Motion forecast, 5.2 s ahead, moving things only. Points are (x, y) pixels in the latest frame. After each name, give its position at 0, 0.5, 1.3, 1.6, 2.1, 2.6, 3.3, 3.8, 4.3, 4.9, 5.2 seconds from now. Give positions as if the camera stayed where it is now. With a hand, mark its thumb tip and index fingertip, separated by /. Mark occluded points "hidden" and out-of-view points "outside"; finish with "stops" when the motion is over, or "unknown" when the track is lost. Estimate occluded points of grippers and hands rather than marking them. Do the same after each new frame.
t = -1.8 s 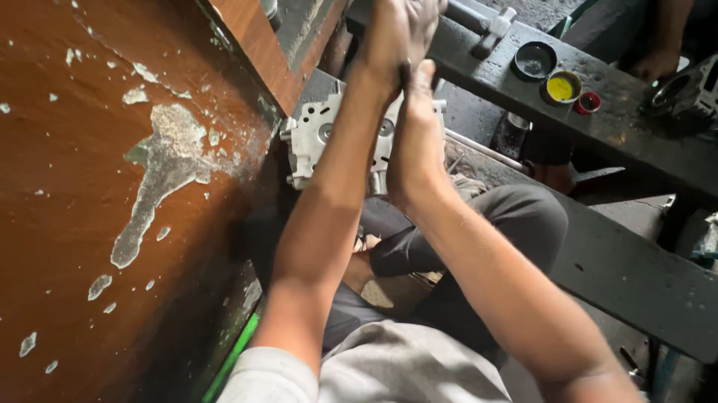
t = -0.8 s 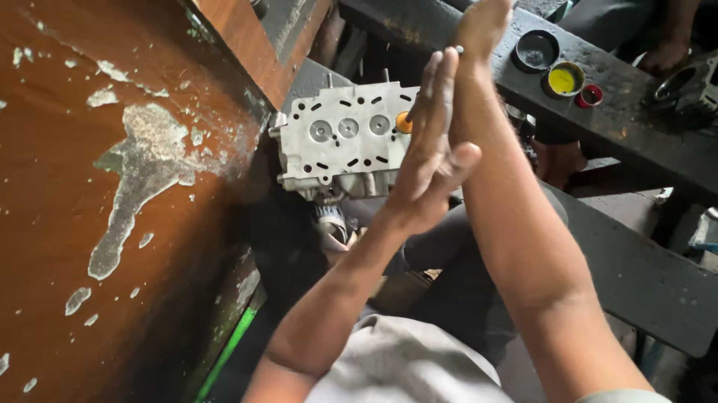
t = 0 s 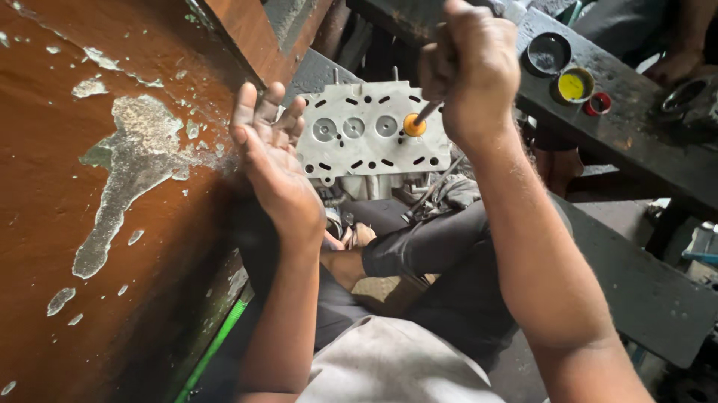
valve lapping stick with orange suction cup: (442, 96) (444, 90) (448, 81) (434, 86) (445, 76) (421, 96) (469, 82) (438, 87) (433, 91) (427, 86) (424, 84)
left hand: (243, 124)/(254, 78) (469, 19)/outside (448, 182)/(426, 109) (306, 125)/(303, 101) (389, 93)/(371, 54) (477, 111)/(438, 11) (445, 46)/(443, 1) (292, 142)/(289, 116) (284, 109)/(287, 82) (457, 7)/outside outside
right hand: (463, 36)/(449, 70) (489, 8)/(437, 6) outside outside/(456, 54) outside/(434, 7) (485, 29)/(453, 7) (486, 31)/outside (461, 20)/(469, 71) outside/(459, 43) (482, 24)/(429, 26) (472, 40)/(438, 37)

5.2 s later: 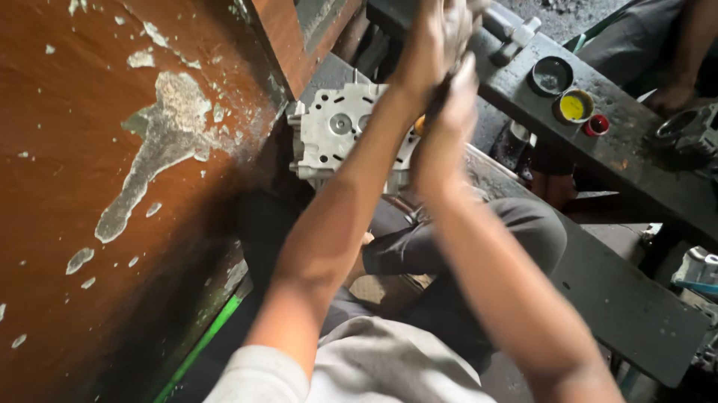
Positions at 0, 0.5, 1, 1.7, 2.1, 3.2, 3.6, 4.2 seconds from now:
valve lapping stick with orange suction cup: (440, 96) (463, 85) (483, 79) (454, 84) (442, 75) (457, 103) (481, 78) (456, 81)
left hand: (465, 13)/outside (323, 163)/(321, 124) (240, 205)/(254, 199) (252, 206)/(260, 201) stops
right hand: (487, 59)/(455, 55) (511, 49)/(499, 38) (484, 34)/(475, 44) (475, 67)/(471, 69) (463, 25)/(447, 32) (461, 103)/(492, 98) (479, 37)/(483, 30) (494, 29)/(513, 8)

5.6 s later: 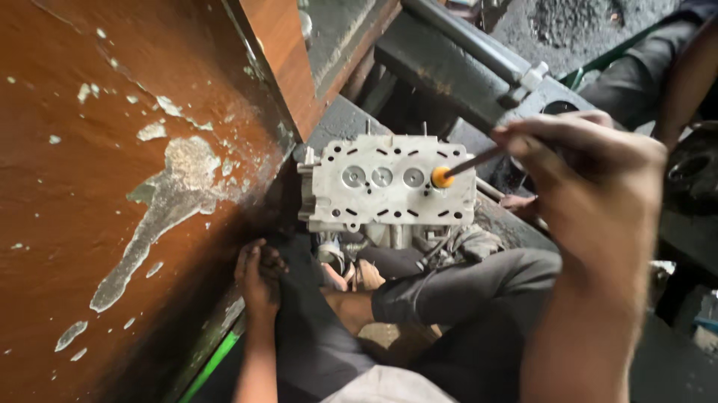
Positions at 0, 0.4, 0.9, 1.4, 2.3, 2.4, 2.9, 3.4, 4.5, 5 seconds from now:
valve lapping stick with orange suction cup: (494, 153) (487, 167) (476, 163) (468, 175) (473, 185) (477, 171) (490, 159) (478, 172) (471, 161) (467, 167)
left hand: (254, 249)/(261, 242) (259, 250)/(265, 243) (335, 263)/(315, 240) (392, 267)/(360, 220) (446, 227)/(419, 174) (443, 225)/(418, 173) (440, 236)/(436, 175) (459, 269)/(473, 243) (522, 177)/(505, 98) (525, 202)/(506, 121)
right hand: (502, 134)/(504, 114) (514, 159)/(505, 157) (486, 161)/(501, 129) (451, 166)/(491, 132) (470, 173)/(481, 159) (476, 164)/(506, 154) (502, 146)/(494, 134) (484, 156)/(484, 144) (560, 91)/(516, 75) (549, 93)/(513, 90)

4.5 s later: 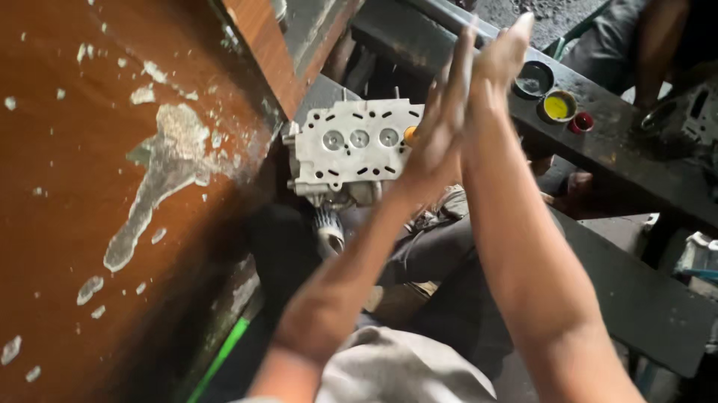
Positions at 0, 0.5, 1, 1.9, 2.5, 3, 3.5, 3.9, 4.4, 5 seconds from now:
valve lapping stick with orange suction cup: (438, 112) (434, 118) (437, 116) (444, 111) (419, 104) (441, 101) (426, 112) (428, 122) (442, 111) (429, 95)
left hand: (472, 106)/(456, 42) (480, 132)/(457, 61) (375, 174)/(378, 134) (488, 117)/(462, 39) (447, 40)/outside (296, 155)/(311, 123) (448, 42)/(455, 27) (472, 95)/(452, 53) (429, 235)/(402, 171) (243, 229)/(251, 222)
right hand: (512, 38)/(475, 32) (504, 42)/(475, 47) unknown

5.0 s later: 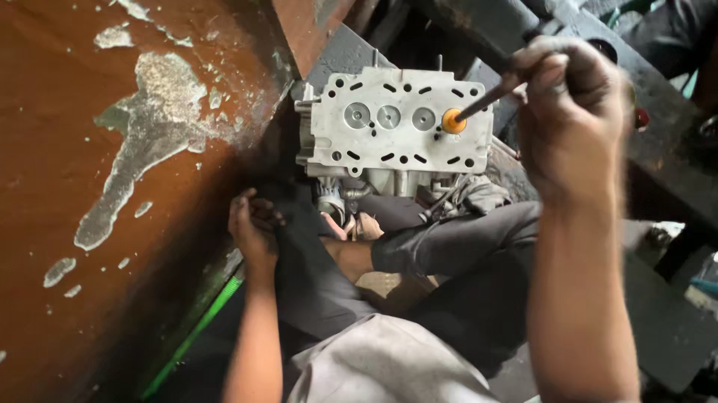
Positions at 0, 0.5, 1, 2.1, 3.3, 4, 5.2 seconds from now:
valve lapping stick with orange suction cup: (496, 93) (493, 94) (497, 88) (502, 96) (492, 97) (487, 93) (469, 105)
right hand: (542, 60)/(524, 60) (518, 45)/(507, 45) (499, 83)/(520, 80) (553, 90)/(570, 70) (500, 90)/(531, 78) (470, 115)/(485, 47) (474, 108)/(479, 87)

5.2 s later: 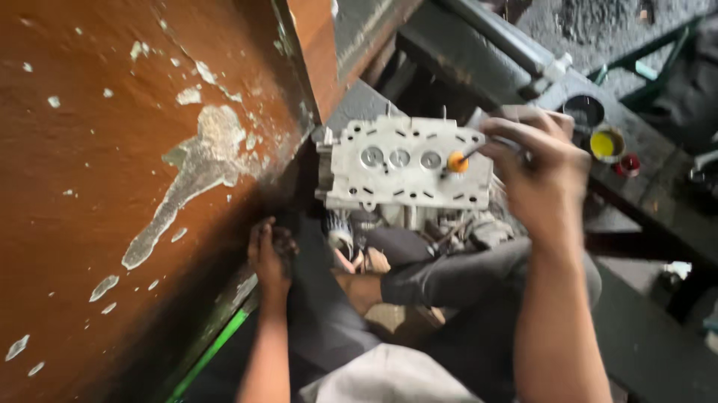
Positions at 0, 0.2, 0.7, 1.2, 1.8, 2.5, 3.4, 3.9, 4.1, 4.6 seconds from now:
valve lapping stick with orange suction cup: (482, 147) (482, 157) (712, 253) (606, 313) outside outside (460, 127) (629, 163) (591, 224) outside
steel engine valve: hidden hidden (526, 189) (462, 264) (497, 244) (526, 223) stops
steel engine valve: (431, 160) (431, 160) (431, 160) (431, 160) (431, 160) (431, 160) (446, 183) (458, 199) (447, 243) hidden
left hand: (268, 234)/(276, 226) (270, 234)/(277, 227) (316, 265)/(320, 258) (437, 344)/(436, 318) (537, 280)/(557, 271) (560, 277)/(565, 249) (417, 282)/(417, 274) (418, 278)/(415, 247) (426, 283)/(418, 253) (588, 301)/(593, 284)
right hand: (486, 149)/(491, 132) (479, 165)/(483, 145) (646, 232)/(606, 241) (595, 307)/(566, 311) outside (648, 220)/(652, 222) (441, 161)/(431, 152) (554, 183)/(553, 178) (558, 223)/(549, 216) outside

